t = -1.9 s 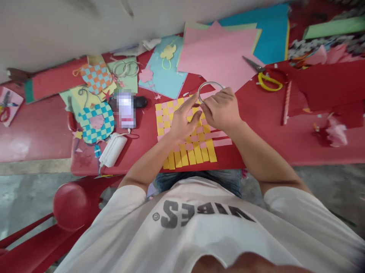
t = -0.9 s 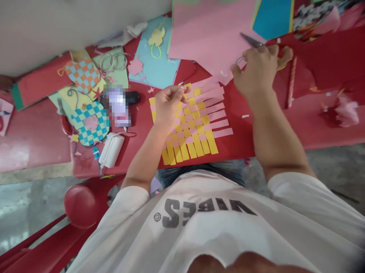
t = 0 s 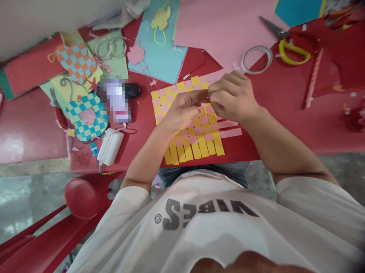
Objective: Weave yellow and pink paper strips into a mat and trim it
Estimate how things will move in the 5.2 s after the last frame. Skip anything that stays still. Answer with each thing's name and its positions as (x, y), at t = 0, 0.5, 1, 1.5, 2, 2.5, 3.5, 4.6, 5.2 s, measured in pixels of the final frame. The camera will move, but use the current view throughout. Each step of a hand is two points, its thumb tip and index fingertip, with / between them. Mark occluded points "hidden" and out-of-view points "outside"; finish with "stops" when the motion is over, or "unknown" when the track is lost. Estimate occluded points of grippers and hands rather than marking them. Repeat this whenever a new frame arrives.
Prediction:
left hand: (207, 106)/(214, 97) (212, 103)/(214, 92) (211, 104)/(215, 93) (212, 105)/(216, 96) (206, 110)/(214, 109) (203, 103)/(212, 91) (203, 107)/(215, 94) (203, 111)/(217, 94) (206, 110)/(220, 87)
right hand: (201, 100)/(213, 101) (207, 93)/(215, 98) (207, 94)/(210, 96) (205, 93)/(205, 88) (204, 99)/(204, 100) (205, 98)/(208, 95) (209, 92)/(213, 95) (207, 95)/(208, 95) (209, 92)/(211, 93)

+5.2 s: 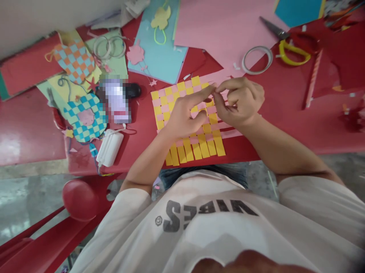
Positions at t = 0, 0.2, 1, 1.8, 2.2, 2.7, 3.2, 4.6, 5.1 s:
left hand: (207, 111)/(221, 87) (208, 110)/(222, 86) (214, 116)/(226, 82) (210, 114)/(222, 78) (209, 110)/(221, 78) (201, 101)/(209, 73) (202, 98)/(212, 84) (212, 105)/(220, 82) (209, 105)/(219, 87)
right hand: (210, 92)/(212, 93) (213, 93)/(217, 97) (217, 90)/(230, 97) (222, 89)/(237, 79) (222, 87)/(239, 77) (250, 47)/(259, 50) (212, 83)/(215, 79) (204, 94)/(211, 94) (210, 90)/(212, 93)

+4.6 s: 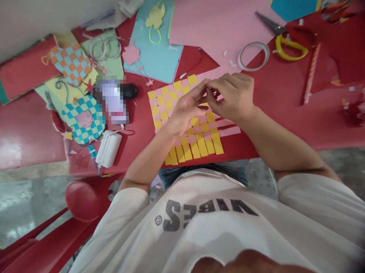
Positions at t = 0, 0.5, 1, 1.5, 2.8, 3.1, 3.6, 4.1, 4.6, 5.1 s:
left hand: (208, 103)/(216, 80) (204, 103)/(214, 85) (202, 112)/(212, 102) (214, 156)/(218, 142) (217, 161)/(221, 144) stops
right hand: (200, 92)/(207, 92) (207, 88)/(208, 91) (260, 80)/(248, 76) (223, 156)/(229, 133) (222, 150)/(222, 131) (219, 151)/(219, 129) (217, 151)/(217, 125) (221, 157)/(219, 131) (219, 154)/(219, 129) (219, 154)/(219, 129)

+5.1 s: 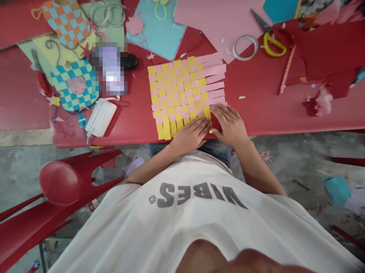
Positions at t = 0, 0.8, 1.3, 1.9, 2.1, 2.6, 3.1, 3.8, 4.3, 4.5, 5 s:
left hand: (205, 139)/(210, 125) (205, 137)/(211, 132) (206, 134)/(207, 135) (201, 121)/(199, 123) (198, 117)/(194, 121) (202, 124)/(202, 119) (202, 125)/(205, 117) (201, 128)/(206, 117) (199, 136)/(200, 126) (197, 136)/(200, 125) (196, 140)/(203, 129)
right hand: (208, 130)/(211, 107) (234, 119)/(231, 108) (223, 118)/(223, 115) (211, 118)/(213, 109) (211, 115)/(212, 108) (203, 108)/(209, 103) (204, 111)/(209, 102) (214, 116)/(215, 114) (215, 121)/(210, 119) stops

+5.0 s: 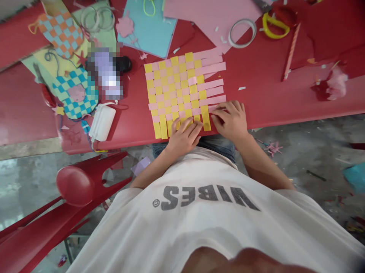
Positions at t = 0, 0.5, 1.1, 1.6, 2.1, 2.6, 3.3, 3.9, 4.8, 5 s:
yellow and pink woven paper mat: (181, 95) (181, 95) (181, 94) (181, 94) (180, 94) (179, 99) (180, 99) (180, 101) (177, 101) (176, 101)
left hand: (197, 137)/(203, 125) (198, 137)/(202, 126) (204, 125)/(203, 105) (204, 124)/(202, 105) (204, 124)/(201, 104) (206, 135)/(210, 119) (206, 135)/(208, 121) (203, 126)/(206, 125) (196, 117)/(193, 117) (196, 118)/(196, 116)
right hand: (214, 117)/(209, 114) (214, 116)/(211, 110) (204, 88)/(209, 81) (205, 79)/(212, 78) (210, 83)/(213, 73) (208, 97)/(215, 73) (209, 97)/(216, 72) (216, 124)/(212, 115) (212, 125)/(207, 115) (211, 125)/(208, 114)

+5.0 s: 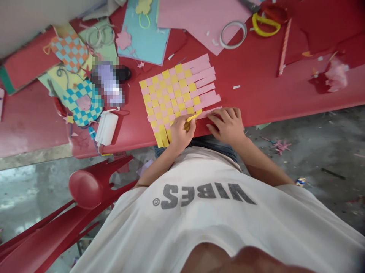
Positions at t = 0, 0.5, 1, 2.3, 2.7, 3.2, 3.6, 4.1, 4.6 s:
left hand: (193, 119)/(193, 117) (194, 126)/(200, 126) (193, 128)/(197, 128) (195, 131)/(197, 130) (195, 131)/(197, 130) (195, 131)/(197, 131) (196, 133)/(198, 130) (196, 133)/(199, 132) (196, 133)/(199, 133)
right hand: (209, 125)/(206, 115) (205, 126)/(201, 106) (205, 125)/(201, 106) (208, 122)/(202, 117) (207, 122)/(202, 114) (207, 122)/(202, 113) (207, 123)/(200, 116) (205, 125)/(200, 118) (205, 125)/(199, 115)

